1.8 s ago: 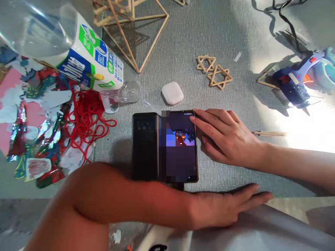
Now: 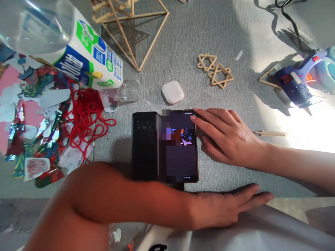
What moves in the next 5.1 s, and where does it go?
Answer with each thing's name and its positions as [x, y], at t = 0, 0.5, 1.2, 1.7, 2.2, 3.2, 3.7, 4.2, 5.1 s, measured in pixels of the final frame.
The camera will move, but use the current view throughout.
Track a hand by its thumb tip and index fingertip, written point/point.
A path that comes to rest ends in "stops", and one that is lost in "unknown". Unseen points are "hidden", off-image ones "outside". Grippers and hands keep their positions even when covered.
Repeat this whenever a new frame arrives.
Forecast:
left hand: [224, 194]/[230, 183] [234, 226]/[250, 214] [240, 212]/[250, 199] [231, 212]/[245, 198] [234, 212]/[234, 188] [235, 232]/[260, 206] [230, 209]/[232, 175] unknown

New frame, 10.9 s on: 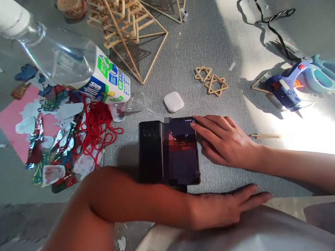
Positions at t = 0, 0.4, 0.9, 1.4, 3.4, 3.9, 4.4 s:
left hand: [229, 204]/[230, 173] [221, 189]/[213, 179] [226, 202]/[231, 176] [229, 203]/[223, 176] [229, 205]/[235, 189] [189, 181]/[187, 177] [232, 212]/[239, 201]

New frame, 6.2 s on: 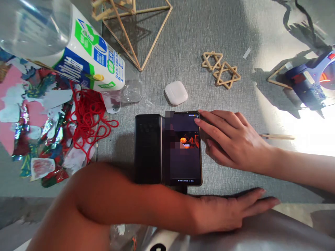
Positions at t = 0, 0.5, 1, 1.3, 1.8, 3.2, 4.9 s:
left hand: [192, 180]/[190, 176] [202, 179]/[201, 176] [203, 172]/[207, 170] [208, 177]/[213, 170] [242, 234]/[265, 209] [210, 182]/[205, 178] [232, 218]/[238, 206]

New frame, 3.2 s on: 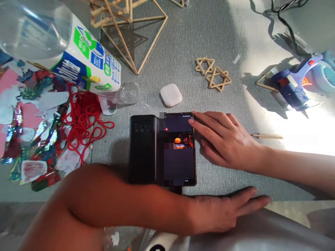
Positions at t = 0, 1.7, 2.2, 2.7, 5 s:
left hand: [205, 183]/[201, 180] [228, 219]/[234, 208] [228, 219]/[232, 198] [230, 218]/[235, 210] [215, 209]/[216, 194]

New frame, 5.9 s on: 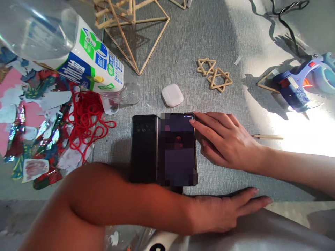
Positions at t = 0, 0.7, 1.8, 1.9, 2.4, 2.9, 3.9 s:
left hand: [223, 206]/[226, 183] [227, 218]/[228, 205] unknown

